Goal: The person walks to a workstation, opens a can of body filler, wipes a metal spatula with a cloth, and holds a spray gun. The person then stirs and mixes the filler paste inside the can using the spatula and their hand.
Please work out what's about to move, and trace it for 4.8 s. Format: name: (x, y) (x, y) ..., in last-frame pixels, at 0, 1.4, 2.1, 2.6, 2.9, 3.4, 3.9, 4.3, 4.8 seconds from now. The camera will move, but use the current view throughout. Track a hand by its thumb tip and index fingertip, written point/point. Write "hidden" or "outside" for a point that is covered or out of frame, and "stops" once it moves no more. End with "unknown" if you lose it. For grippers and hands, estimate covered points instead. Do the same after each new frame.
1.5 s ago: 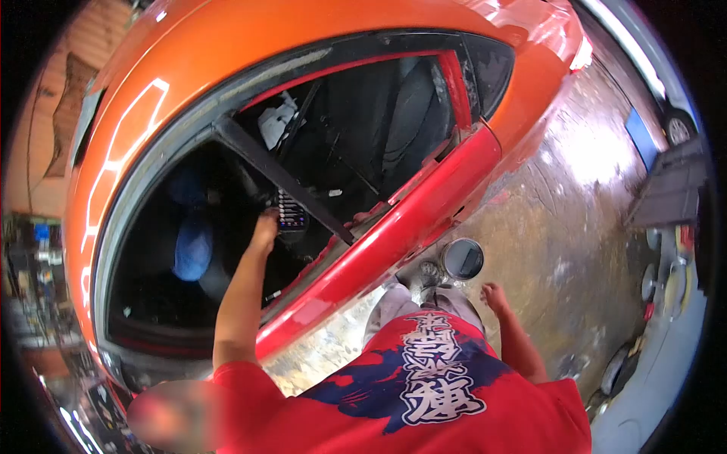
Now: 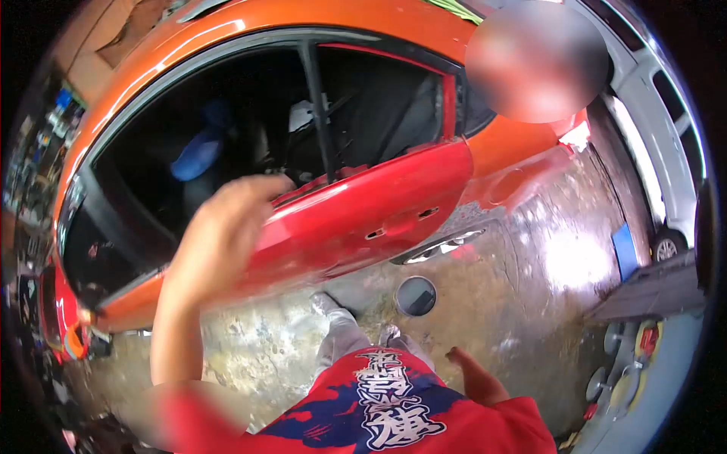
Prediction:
left hand: (264, 212)/(277, 184) outside/(117, 452) (113, 418)/(111, 414) (60, 381)/(60, 374) (57, 376)/(57, 368) (58, 373)/(58, 366) (115, 388)/(120, 390) (111, 387)/(114, 387) (94, 393)/(96, 393)
right hand: (445, 357)/(445, 357) (262, 350)/(268, 347) (175, 353)/(180, 349) (141, 341)/(146, 336) (116, 343)/(119, 339) (113, 346)/(115, 343) (103, 336)/(105, 334) (83, 353)/(85, 352) (90, 345)/(92, 344)

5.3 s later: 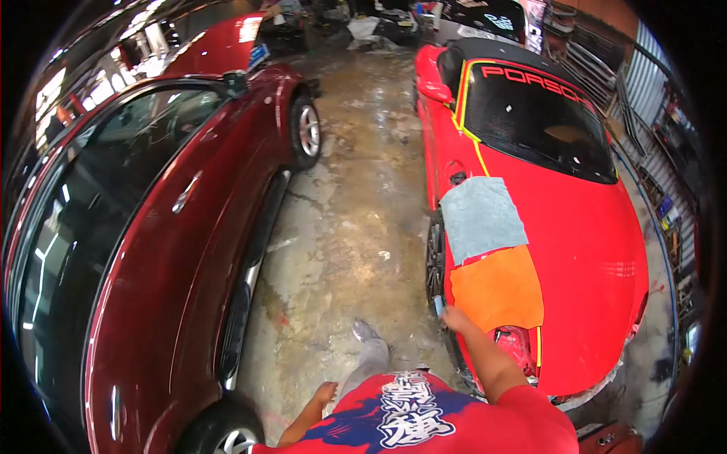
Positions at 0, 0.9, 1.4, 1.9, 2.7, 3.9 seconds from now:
left hand: (344, 385)/(341, 387) (337, 217)/(337, 218) (329, 178)/(329, 181) (342, 107)/(342, 110) (351, 88)/(350, 91) (368, 57)/(368, 59)
right hand: (441, 312)/(443, 315) (424, 224)/(426, 228) (404, 94)/(406, 97) (408, 77)/(409, 79) (404, 94)/(405, 95) (403, 64)/(403, 66)

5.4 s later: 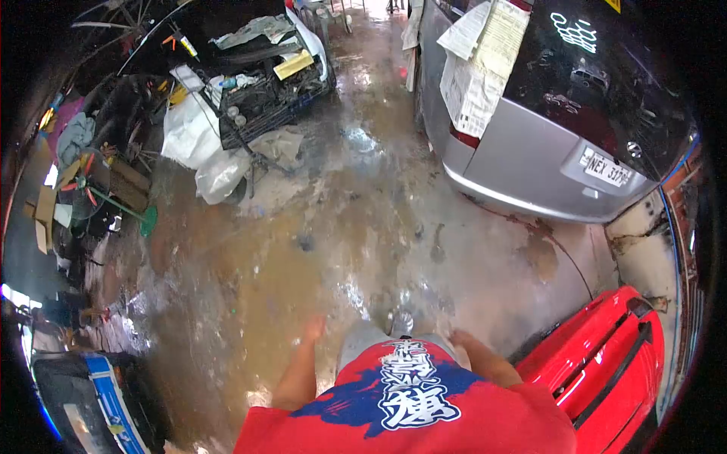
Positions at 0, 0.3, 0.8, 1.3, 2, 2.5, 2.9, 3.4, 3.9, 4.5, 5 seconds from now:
left hand: (324, 320)/(323, 313) (342, 319)/(343, 318) (324, 174)/(324, 177) (336, 132)/(337, 133) (331, 66)/(332, 67) (344, 54)/(345, 58) (343, 43)/(342, 47) (337, 30)/(338, 32) (340, 18)/(340, 19) (335, 21)/(334, 22) (341, 19)/(340, 21)
right hand: (444, 341)/(449, 337) (418, 203)/(417, 204) (438, 226)/(439, 228) (412, 105)/(413, 107) (400, 81)/(400, 83) (396, 43)/(397, 45) (384, 27)/(384, 28) (385, 28)/(386, 29) (360, 1)/(359, 1) (335, 24)/(333, 23) (348, 24)/(345, 25)

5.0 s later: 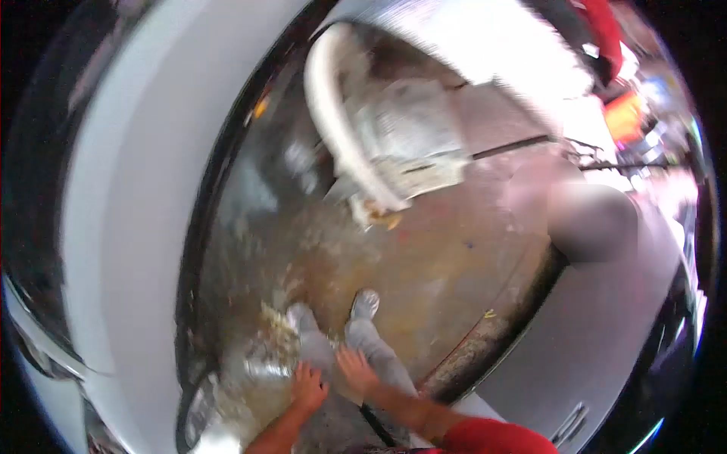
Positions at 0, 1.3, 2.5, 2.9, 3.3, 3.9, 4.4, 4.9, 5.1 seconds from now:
left hand: (325, 383)/(320, 369) (574, 196)/(565, 190) (593, 101)/(589, 103) (590, 109)/(584, 112) (597, 106)/(594, 112) (607, 105)/(605, 109) (603, 84)/(601, 87) (586, 55)/(584, 55) (585, 43)/(583, 44)
right hand: (350, 360)/(346, 340) (567, 306)/(561, 307) (615, 135)/(612, 134) (611, 119)/(608, 121) (625, 134)/(621, 133) (616, 110)/(613, 110) (615, 81)/(612, 80) (612, 55)/(610, 54) (609, 45)/(607, 45)

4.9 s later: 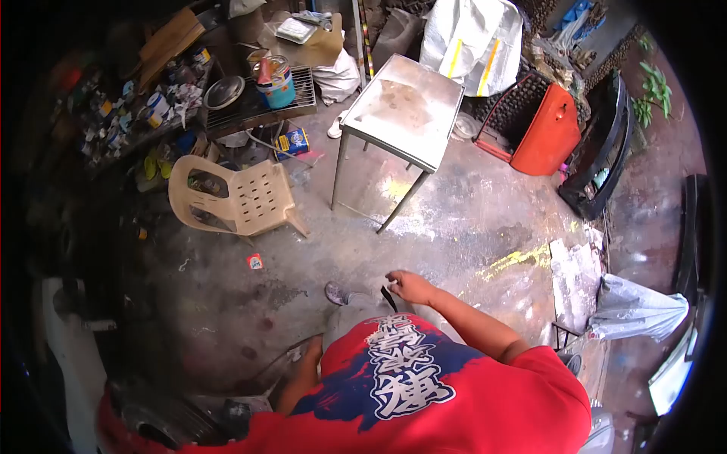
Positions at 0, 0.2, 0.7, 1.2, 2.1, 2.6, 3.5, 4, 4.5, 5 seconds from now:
teal can of body filler: (277, 89) (277, 89) (277, 89) (277, 88) (295, 68) (366, 89) (389, 103) stops
round stained metal can lid: (273, 70) (273, 70) (273, 70) (269, 67) (286, 48) (366, 56) (405, 78) (405, 78) (398, 74) (396, 81)
red hardener tube with white cap: (265, 70) (265, 70) (265, 70) (262, 71) (279, 53) (352, 58) (394, 70) (395, 62) (275, 174) (283, 160)
left hand: (324, 349)/(322, 349) (311, 302)/(312, 303) (292, 201)/(292, 205) (243, 69)/(246, 77) (252, 49)/(255, 53) (324, 39)/(333, 42) (401, 70)/(394, 58) (388, 67)/(383, 54) (275, 170)/(267, 169) (289, 162)/(285, 158)
right hand: (390, 286)/(389, 277) (367, 253)/(366, 247) (301, 116)/(301, 116) (285, 46)/(288, 58) (319, 24)/(322, 34) (410, 51)/(417, 62) (445, 111)/(451, 104) (426, 93)/(420, 83) (420, 84)/(413, 76) (427, 67)/(424, 64)

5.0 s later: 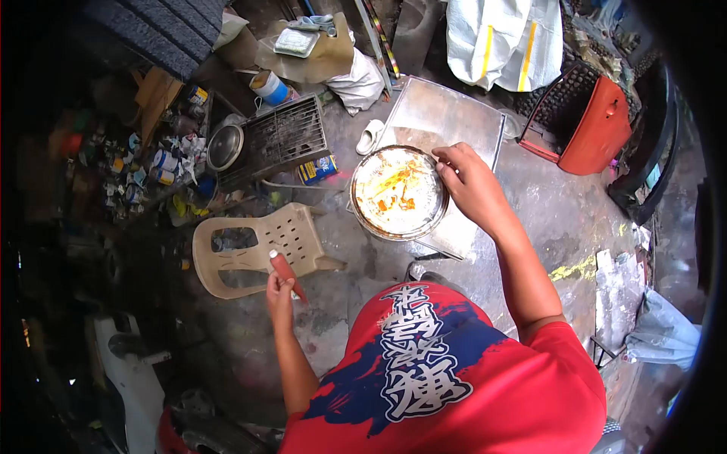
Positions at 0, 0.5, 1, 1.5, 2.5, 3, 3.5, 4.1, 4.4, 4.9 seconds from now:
round stained metal can lid: (398, 192) (401, 189) (362, 203) (528, 290) (474, 169) (468, 176) (468, 176) hidden hidden hidden
red hardener tube with white cap: (286, 276) (387, 279) (376, 288) (299, 288) (286, 237) (383, 144) (390, 144) stops
left hand: (292, 281)/(288, 273) (374, 290)/(376, 269) (360, 298)/(361, 279) (297, 297)/(293, 286) (293, 245)/(287, 230) (376, 148)/(375, 138) (350, 162)/(340, 147) (311, 388)/(315, 387) (291, 391)/(293, 389) (254, 385)/(258, 383)
right hand: (444, 167)/(439, 155) (435, 157)/(440, 157) (405, 172)/(407, 166) (558, 293)/(561, 291) (507, 157)/(507, 159) (509, 231)/(515, 221) (476, 311)/(478, 311) (374, 288)/(383, 287) (273, 316)/(275, 311) (205, 323)/(209, 321)

